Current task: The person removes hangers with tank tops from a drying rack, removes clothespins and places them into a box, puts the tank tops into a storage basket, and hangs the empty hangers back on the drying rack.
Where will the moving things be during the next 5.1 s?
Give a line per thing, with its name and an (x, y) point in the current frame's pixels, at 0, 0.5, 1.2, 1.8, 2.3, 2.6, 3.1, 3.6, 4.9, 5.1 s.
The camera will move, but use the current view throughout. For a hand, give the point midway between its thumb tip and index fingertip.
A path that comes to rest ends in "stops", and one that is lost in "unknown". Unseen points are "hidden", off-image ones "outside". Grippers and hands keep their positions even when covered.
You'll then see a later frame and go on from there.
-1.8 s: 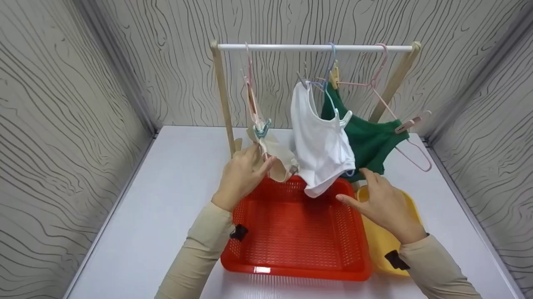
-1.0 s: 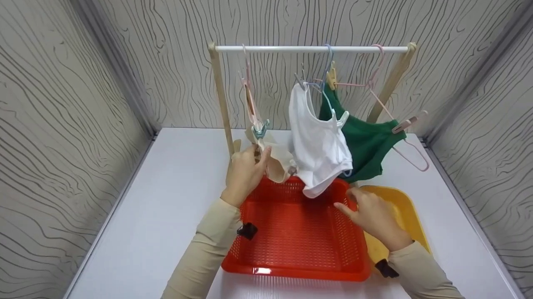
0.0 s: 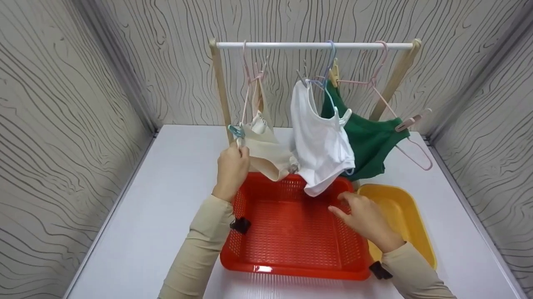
pink clothespin: (261, 71) (264, 70) (263, 70) (264, 69) (268, 67) (271, 66) (274, 66) (277, 64) (285, 65) (286, 66)
teal clothespin: (236, 131) (231, 130) (227, 130) (224, 131) (228, 133) (228, 134) (224, 136) (223, 137) (229, 143) (228, 143)
left hand: (250, 159) (244, 154) (240, 152) (238, 152) (240, 154) (241, 154) (239, 156) (237, 159) (242, 165) (243, 166)
right hand: (340, 212) (340, 212) (339, 213) (339, 214) (339, 214) (338, 214) (336, 214) (334, 214) (302, 206) (296, 205)

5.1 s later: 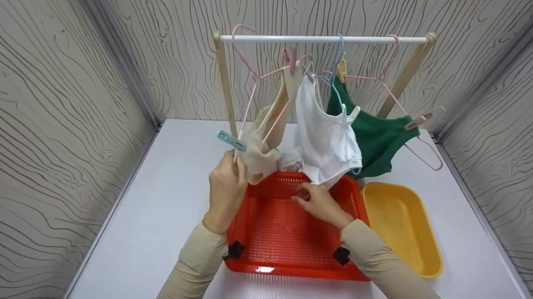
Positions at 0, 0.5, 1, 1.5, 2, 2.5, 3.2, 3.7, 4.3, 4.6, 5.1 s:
pink wire hanger: (257, 80) (259, 81) (259, 82) (259, 85) (256, 81) (256, 82) (251, 91) (251, 95) stops
beige tank top: (264, 148) (264, 149) (263, 150) (263, 151) (266, 149) (271, 147) (275, 150) (275, 153) stops
pink clothespin: (292, 61) (292, 61) (293, 61) (293, 61) (291, 59) (293, 59) (290, 66) (289, 73) stops
teal clothespin: (232, 140) (233, 143) (234, 145) (233, 147) (230, 147) (228, 148) (221, 152) stops
left hand: (246, 164) (247, 166) (248, 167) (249, 170) (246, 169) (244, 170) (238, 175) stops
right hand: (300, 203) (287, 196) (282, 185) (276, 175) (287, 160) (295, 149) (301, 150) (303, 161) (306, 181) stops

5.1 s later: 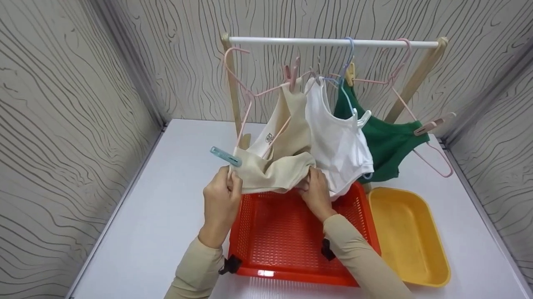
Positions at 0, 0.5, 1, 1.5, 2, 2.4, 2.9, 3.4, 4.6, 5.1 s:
pink wire hanger: (254, 96) (255, 98) (247, 93) (250, 94) (252, 93) (253, 93) (254, 96) (255, 98) (256, 110) (258, 116)
beige tank top: (282, 159) (283, 161) (282, 155) (287, 153) (293, 151) (294, 151) (295, 165) (293, 171) (285, 186) (283, 192)
pink clothespin: (294, 75) (295, 76) (287, 69) (290, 72) (291, 69) (293, 68) (294, 73) (297, 75) (297, 92) (300, 97)
teal clothespin: (226, 156) (227, 157) (220, 155) (222, 156) (222, 154) (223, 154) (222, 157) (221, 158) (220, 165) (221, 169)
left hand: (242, 180) (243, 180) (238, 179) (239, 179) (240, 178) (240, 178) (239, 180) (237, 181) (234, 189) (234, 194)
right hand: (311, 186) (311, 188) (310, 177) (321, 169) (330, 160) (337, 155) (337, 164) (334, 174) (315, 214) (309, 226)

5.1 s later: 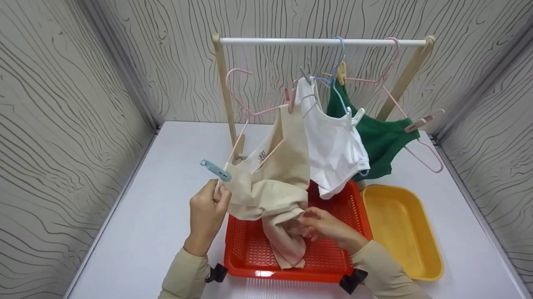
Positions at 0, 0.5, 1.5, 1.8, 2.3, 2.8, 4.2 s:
pink wire hanger: (252, 116) (253, 121) (264, 138) (274, 150) (297, 168) (316, 176) (322, 178)
beige tank top: (278, 192) (278, 193) (278, 199) (281, 203) (286, 210) (291, 215) (293, 216)
pink clothespin: (292, 97) (297, 103) (319, 125) (334, 141) (358, 167) (375, 185) (379, 196)
teal clothespin: (216, 170) (213, 175) (210, 185) (215, 189) (231, 192) (245, 189) (253, 183)
left hand: (229, 195) (227, 198) (222, 206) (225, 209) (239, 209) (249, 208) (257, 200)
right hand: (305, 224) (321, 204) (358, 184) (369, 180) (387, 183) (409, 183) (383, 202)

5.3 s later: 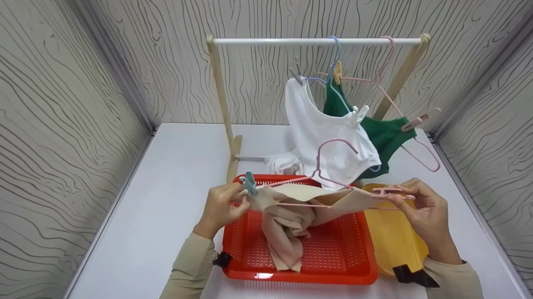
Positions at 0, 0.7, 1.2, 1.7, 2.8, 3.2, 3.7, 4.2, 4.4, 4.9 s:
pink clothespin: (386, 194) (390, 207) (392, 220) (388, 236) (380, 252) stops
right hand: (396, 202) (399, 213) (395, 226) (387, 239) (384, 259) (387, 252) (388, 241) (371, 236) (359, 233) (328, 231)

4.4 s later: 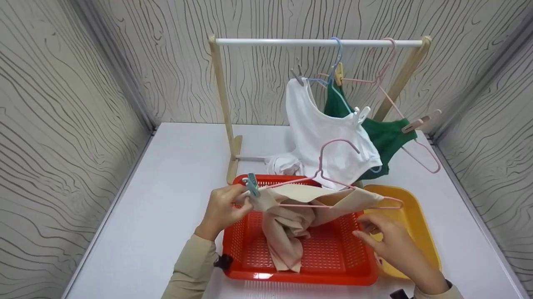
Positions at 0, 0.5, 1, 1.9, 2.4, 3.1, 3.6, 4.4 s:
pink wire hanger: (320, 176) (322, 177) (324, 178) (327, 179) (330, 182) (329, 182) stops
beige tank top: (291, 217) (292, 217) (287, 219) (282, 233) stops
teal clothespin: (252, 185) (253, 186) (255, 187) (257, 187) (258, 184) (258, 191) (259, 194) (262, 196)
right hand: (359, 234) (328, 232) (301, 230) (263, 199) (262, 192) (259, 201) (262, 202) (266, 206)

